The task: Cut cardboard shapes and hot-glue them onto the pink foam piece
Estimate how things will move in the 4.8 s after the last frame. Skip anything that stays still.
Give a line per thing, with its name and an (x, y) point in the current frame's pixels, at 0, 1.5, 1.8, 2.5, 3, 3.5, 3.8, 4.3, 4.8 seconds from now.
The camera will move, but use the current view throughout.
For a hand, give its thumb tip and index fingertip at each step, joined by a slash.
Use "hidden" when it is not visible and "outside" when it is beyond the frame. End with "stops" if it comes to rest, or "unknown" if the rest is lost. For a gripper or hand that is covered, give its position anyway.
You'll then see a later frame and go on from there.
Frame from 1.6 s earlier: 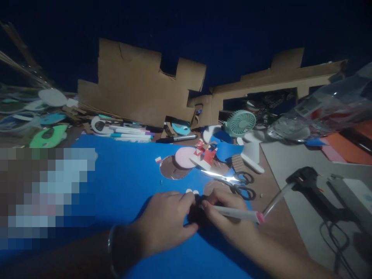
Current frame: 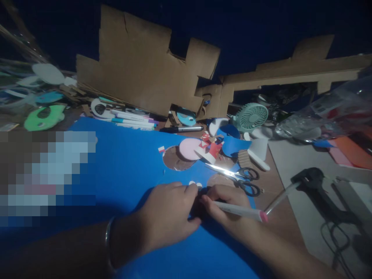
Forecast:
white marker with pink end: (237, 210) (236, 205) (256, 193) (243, 199) (240, 199) (244, 203) (246, 204) (248, 205) (248, 209)
left hand: (196, 215)/(192, 201) (194, 214)/(192, 200) (201, 221)/(192, 199) stops
right hand: (205, 196)/(213, 212) (208, 206)/(224, 219) (223, 185)/(230, 198) (211, 187)/(217, 200) (210, 189)/(217, 201) (214, 190)/(223, 205) (218, 192)/(227, 209) (219, 195)/(231, 213) (218, 200)/(233, 217)

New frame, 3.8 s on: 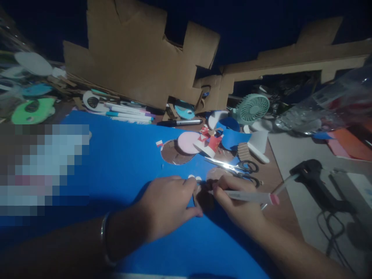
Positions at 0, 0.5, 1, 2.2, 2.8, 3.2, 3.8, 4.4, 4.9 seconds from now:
white marker with pink end: (245, 196) (247, 197) (247, 201) (252, 193) (240, 204) (242, 205) (247, 207) (242, 203) (243, 202)
left hand: (200, 211)/(190, 195) (200, 212)/(189, 196) (199, 212)/(189, 194) (201, 212)/(190, 196) (194, 206)/(190, 193) (195, 207)/(190, 193) (197, 208)/(189, 194) (196, 205)/(190, 193) (198, 208)/(190, 193)
right hand: (217, 185)/(226, 201) (218, 188)/(230, 205) (217, 193)/(232, 209) (219, 182)/(227, 197) (207, 198)/(220, 215) (208, 196)/(224, 215) (213, 194)/(229, 215) (208, 195)/(218, 210) (208, 191)/(220, 210)

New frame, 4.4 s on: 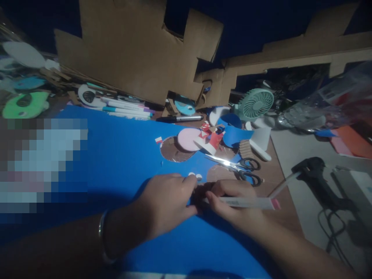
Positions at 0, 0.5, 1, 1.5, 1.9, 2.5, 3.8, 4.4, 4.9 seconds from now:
white marker with pink end: (244, 202) (245, 201) (251, 203) (240, 199) (242, 198) (251, 199) (248, 194) (243, 199) (266, 188)
left hand: (196, 203)/(190, 191) (199, 206)/(191, 191) (200, 210)/(188, 193) (199, 207)/(190, 192) (200, 210)/(190, 191) stops
right hand: (209, 193)/(219, 208) (209, 189)/(221, 208) (216, 187)/(229, 208) (205, 191)/(214, 205) (208, 188)/(219, 205) (216, 185)/(228, 205) (213, 182)/(222, 200) (210, 187)/(217, 202) (230, 172)/(236, 191)

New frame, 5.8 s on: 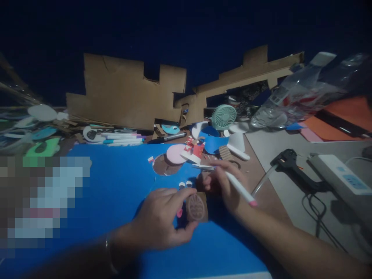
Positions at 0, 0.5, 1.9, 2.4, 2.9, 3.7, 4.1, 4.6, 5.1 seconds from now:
white marker with pink end: (235, 184) (225, 206) (219, 198) (219, 199) (219, 202) (220, 209) (216, 217) (211, 227) (216, 229)
small brown cardboard piece: (196, 208) (193, 226) (194, 204) (194, 205) (193, 206) (188, 198) (191, 204) (188, 204) (190, 206)
pink marker cap: (180, 212) (171, 216) (178, 199) (179, 200) (178, 200) hidden hidden hidden (180, 214)
left hand: (192, 222)/(196, 193) (183, 216)/(192, 197) (198, 193)/(190, 207) (199, 196)/(191, 212) (199, 197)/(192, 213) (187, 190)/(181, 202) (192, 208)/(183, 211) (194, 209)/(189, 213) (194, 201)/(186, 211)
right hand: (215, 169)/(209, 167) (200, 218)/(207, 202) (194, 206)/(202, 189) (193, 206)/(200, 189) (193, 209)/(200, 191) (200, 198)/(203, 195) (197, 210)/(191, 213) (200, 222)/(190, 227) (201, 218)/(197, 229)

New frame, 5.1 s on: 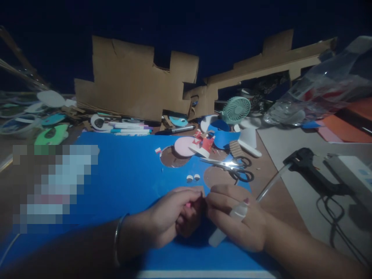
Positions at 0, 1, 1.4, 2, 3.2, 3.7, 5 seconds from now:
white marker with pink end: (229, 223) (228, 195) (227, 197) (226, 200) (228, 193) (229, 192) (237, 198)
small brown cardboard piece: (201, 198) (192, 195) stops
left hand: (203, 193)/(194, 203) (195, 210)/(189, 193) (195, 210)/(189, 193) (191, 206)/(188, 192) (193, 211)/(187, 193) stops
right hand: (212, 211)/(208, 221) (201, 187)/(206, 198) (201, 188)/(205, 197) (199, 195)/(202, 203) (201, 187)/(205, 198) (203, 184)/(206, 194) (211, 189)/(222, 204)

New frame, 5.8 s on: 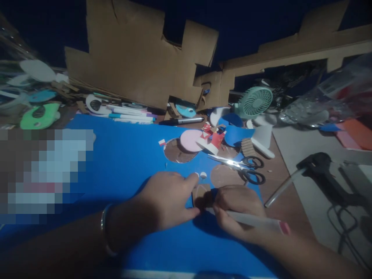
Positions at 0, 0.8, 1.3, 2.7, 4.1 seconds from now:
white marker with pink end: (251, 219) (255, 210) (253, 219) (252, 211) (245, 200)
right hand: (219, 206)/(226, 223) (222, 194)/(231, 211) (220, 203)/(227, 219) (220, 196)/(228, 215) (214, 187)/(218, 200)

